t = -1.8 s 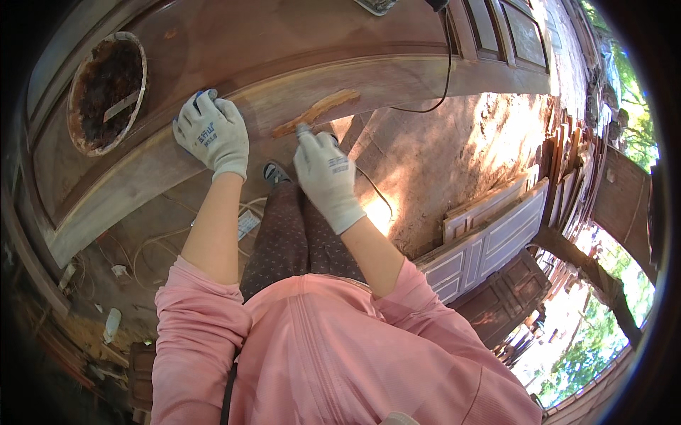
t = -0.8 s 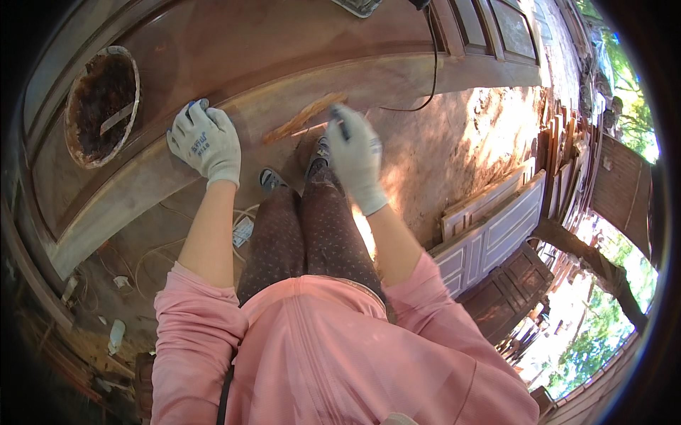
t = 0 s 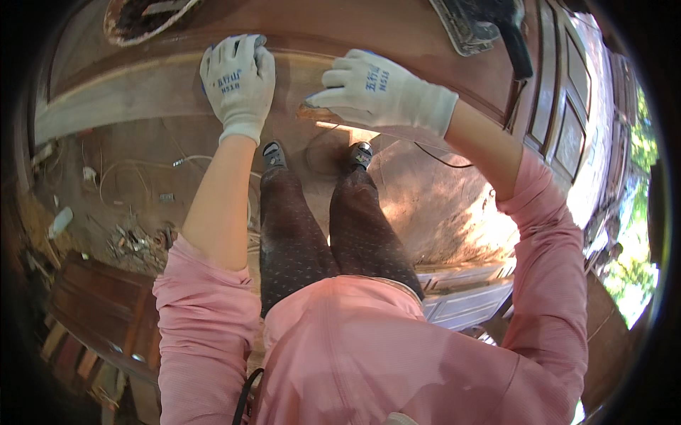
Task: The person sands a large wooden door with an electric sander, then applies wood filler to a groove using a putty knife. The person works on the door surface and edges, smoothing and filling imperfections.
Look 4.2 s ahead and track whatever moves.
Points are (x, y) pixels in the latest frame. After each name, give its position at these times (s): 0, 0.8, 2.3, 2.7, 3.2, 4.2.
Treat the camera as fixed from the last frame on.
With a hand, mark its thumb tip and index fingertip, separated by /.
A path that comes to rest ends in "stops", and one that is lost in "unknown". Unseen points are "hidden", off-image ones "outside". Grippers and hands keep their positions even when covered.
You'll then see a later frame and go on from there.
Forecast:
small putty knife with blue handle: (309, 103) (301, 108) (393, 122) (388, 125) (368, 156) (388, 93)
left hand: (260, 48)/(257, 41) (247, 47)/(243, 42) (239, 53)/(237, 48) (238, 49)/(234, 42) (239, 51)/(235, 41) (280, 67)/(270, 47)
right hand: (337, 112)/(316, 105) (331, 106)/(307, 105) (405, 137)/(390, 123) (401, 142)/(388, 128) (377, 170)/(371, 152) (378, 102)/(386, 85)

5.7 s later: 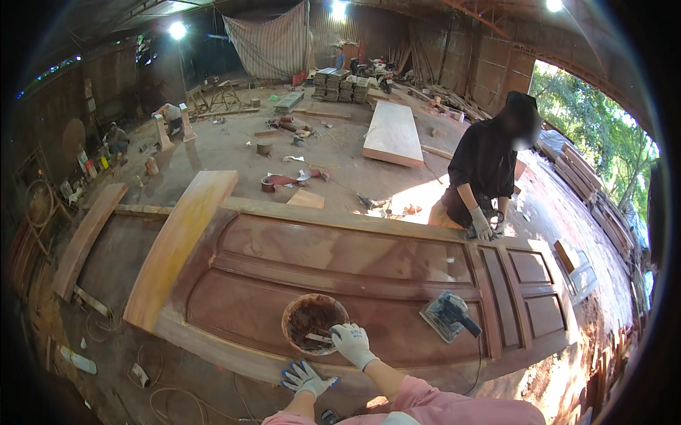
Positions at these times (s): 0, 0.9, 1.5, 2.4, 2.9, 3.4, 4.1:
small putty knife with blue handle: (331, 337) (377, 351) (382, 355) (356, 325) (331, 312) (323, 305) (319, 309)
right hand: (333, 334)/(333, 330) (381, 354)/(379, 350) (384, 356)/(382, 356) (363, 329)/(362, 329) (330, 316)/(332, 315) (325, 310)/(328, 308) (319, 315)/(321, 312)

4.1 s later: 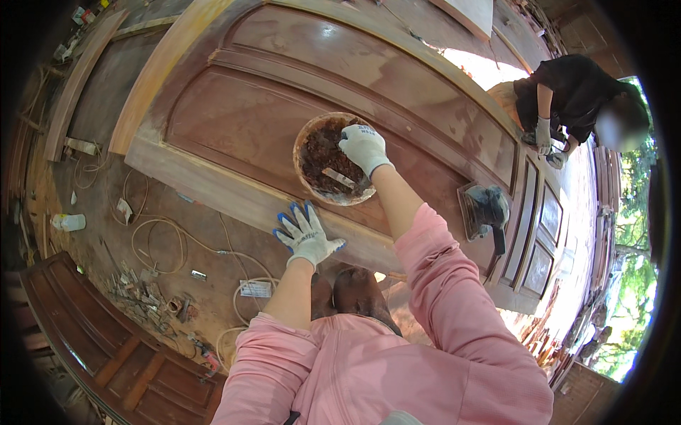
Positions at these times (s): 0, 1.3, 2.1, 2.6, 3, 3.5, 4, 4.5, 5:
small putty knife with blue handle: (344, 136) (424, 287) (417, 280) (408, 280) (394, 280) (398, 277) (389, 281) (388, 281) (386, 275)
right hand: (343, 144)/(344, 141) (422, 293)/(425, 286) (411, 287)/(416, 277) (405, 288)/(410, 277) (394, 288)/(399, 277) (391, 290)/(397, 279) (384, 292)/(389, 281) (386, 289)/(391, 279) (378, 287)/(383, 276)

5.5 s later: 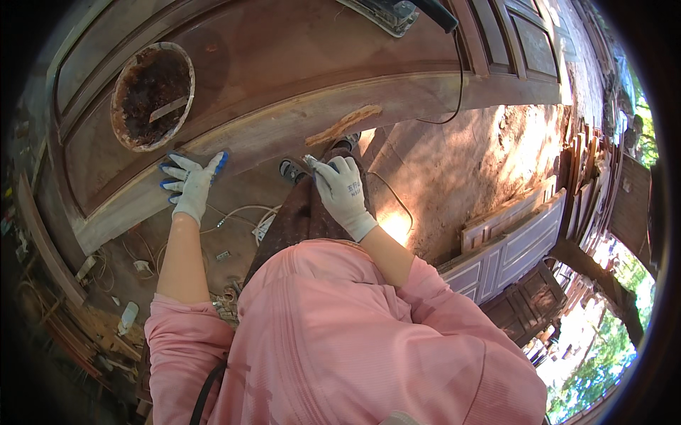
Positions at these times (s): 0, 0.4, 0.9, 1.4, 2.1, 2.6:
small putty knife with blue handle: (311, 161) (322, 162) (323, 145) (310, 155) (356, 159) (434, 164)
left hand: (179, 197)/(168, 179) (181, 191)/(171, 174) (178, 198)/(166, 183) (175, 194)/(162, 184) (173, 195)/(163, 173) (232, 146)/(194, 136)
right hand: (317, 172)/(312, 159) (328, 172)/(322, 156) (329, 169)/(323, 151) (318, 173)/(312, 157) (353, 176)/(356, 159) (431, 171)/(435, 161)

